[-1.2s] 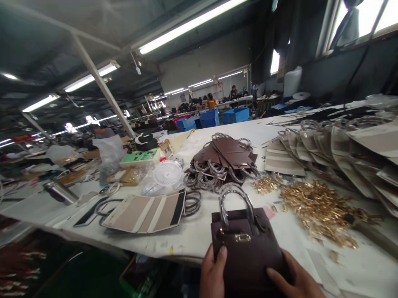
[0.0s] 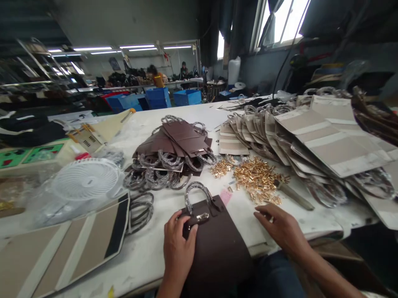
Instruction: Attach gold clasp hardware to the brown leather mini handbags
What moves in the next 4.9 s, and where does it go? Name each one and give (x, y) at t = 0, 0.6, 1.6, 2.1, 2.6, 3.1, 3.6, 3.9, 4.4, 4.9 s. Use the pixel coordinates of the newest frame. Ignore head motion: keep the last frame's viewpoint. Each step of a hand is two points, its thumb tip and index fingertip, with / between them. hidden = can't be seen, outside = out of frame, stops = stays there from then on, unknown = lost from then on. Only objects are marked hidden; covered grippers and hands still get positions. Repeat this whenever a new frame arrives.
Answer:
brown leather handbag panel with gold-tipped straps: (215, 244) (213, 250) (210, 259) (204, 235) (206, 241) (220, 256) (222, 261) (222, 262) (222, 265) (224, 265)
gold strap loop: (271, 219) hidden hidden hidden hidden (229, 210) (227, 215) (230, 217) (231, 219) hidden
left hand: (192, 225)/(189, 219) (179, 221)/(176, 216) (208, 211)/(213, 204) (216, 218)/(213, 214) (230, 214)/(223, 206) (217, 228)/(214, 213) (219, 226)/(215, 212) (222, 226)/(219, 212) (223, 219)/(220, 215) (224, 220)/(221, 220)
right hand: (257, 213)/(256, 213) (274, 219)/(272, 213) (216, 233)/(217, 232) unknown

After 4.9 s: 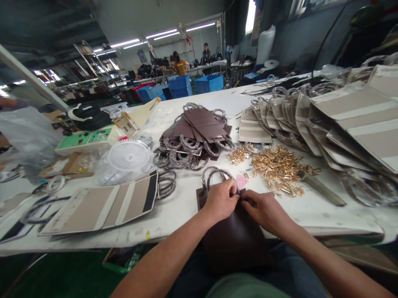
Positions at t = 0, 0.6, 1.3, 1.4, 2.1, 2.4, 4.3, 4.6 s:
brown leather handbag panel with gold-tipped straps: (231, 231) (231, 228) (226, 223) (226, 223) (226, 218) (225, 214) hidden (223, 216)
left hand: (236, 197)/(233, 196) (239, 196)/(234, 198) (205, 206)/(191, 189) (210, 212)/(198, 194) (198, 189)/(205, 191) (197, 193)/(203, 194) unknown
right hand: (245, 202)/(241, 202) (246, 198)/(245, 189) (238, 197)/(243, 202) (237, 197)/(241, 201) (237, 166)/(237, 163) (236, 163)/(235, 162) unknown

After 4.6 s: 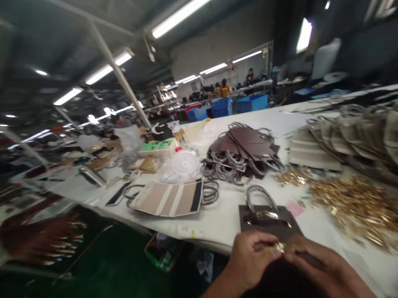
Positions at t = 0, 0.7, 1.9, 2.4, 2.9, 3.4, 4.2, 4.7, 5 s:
brown leather handbag panel with gold-tipped straps: (272, 236) (272, 236) (272, 244) (276, 243) (275, 242) (272, 238) stops
gold turn-lock clasp: (280, 247) (291, 244) (271, 213) (271, 213) (270, 211) (268, 210) (266, 213) stops
left hand: (285, 255)/(280, 245) (287, 247)/(292, 241) (248, 209)/(240, 203) (247, 207)/(254, 208) (247, 206)/(263, 211) (242, 204)/(261, 208) stops
right hand: (290, 258)/(288, 259) (295, 240)/(293, 248) (272, 213)/(269, 211) (276, 215)/(267, 211) (271, 213)/(264, 210) (272, 210)/(264, 209) (270, 212)/(263, 209) stops

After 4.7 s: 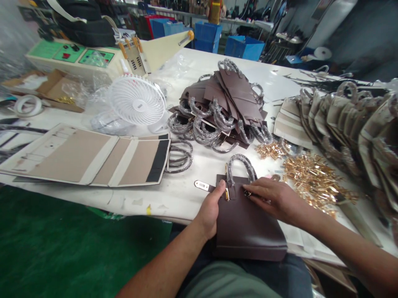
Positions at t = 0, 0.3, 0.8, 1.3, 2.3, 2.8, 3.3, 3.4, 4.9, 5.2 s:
brown leather handbag panel with gold-tipped straps: (249, 220) (249, 219) (249, 222) (248, 220) (249, 229) outside (161, 243) (138, 236) (36, 159) (48, 153)
brown leather handbag panel with handle: hidden hidden hidden hidden hidden hidden hidden hidden (235, 205) (239, 228)

